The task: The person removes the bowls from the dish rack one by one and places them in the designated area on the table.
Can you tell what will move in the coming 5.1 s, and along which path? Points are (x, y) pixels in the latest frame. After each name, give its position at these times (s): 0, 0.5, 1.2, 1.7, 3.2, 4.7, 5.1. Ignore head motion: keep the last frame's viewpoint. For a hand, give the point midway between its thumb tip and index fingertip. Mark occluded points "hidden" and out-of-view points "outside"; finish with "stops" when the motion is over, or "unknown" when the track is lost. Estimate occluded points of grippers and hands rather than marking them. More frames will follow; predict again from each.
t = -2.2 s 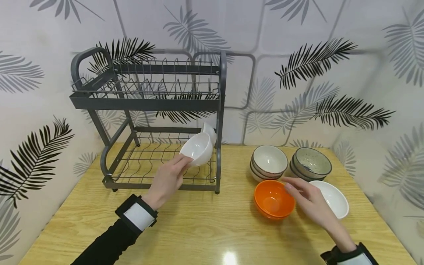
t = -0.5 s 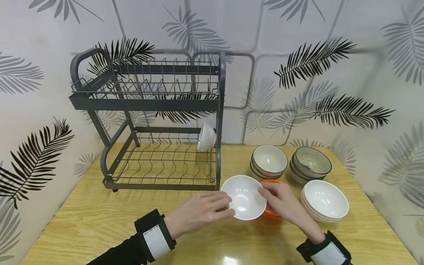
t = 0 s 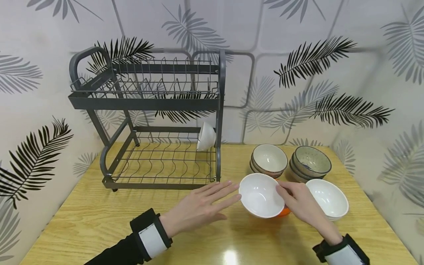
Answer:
white ceramic bowl: (262, 195) (301, 189) (327, 195) stops
white ceramic bowl: (206, 137) (206, 137) (206, 137) (206, 137) (206, 137) (200, 143) (202, 151)
left hand: (232, 202) (225, 195) (219, 190) (214, 181) (205, 143) (195, 142) (198, 154)
right hand: (270, 183) (307, 179) (335, 183) (332, 182) (319, 177) (318, 177) (311, 177)

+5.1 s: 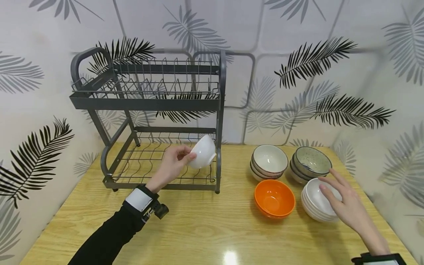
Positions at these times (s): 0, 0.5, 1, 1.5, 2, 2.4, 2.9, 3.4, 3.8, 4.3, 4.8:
white ceramic bowl: (203, 152) (208, 159) (219, 167) (237, 184) (243, 193) (247, 195) (253, 196) (291, 188) (319, 187) (330, 193) (329, 195)
left hand: (199, 154) (206, 165) (219, 179) (233, 198) (238, 207) (238, 208) (243, 206) (227, 192) (214, 186) (202, 184) (193, 181)
right hand: (312, 178) (299, 180) (286, 181) (266, 180) (255, 186) (257, 187) (263, 188) (298, 182) (327, 180) (339, 185) (340, 185)

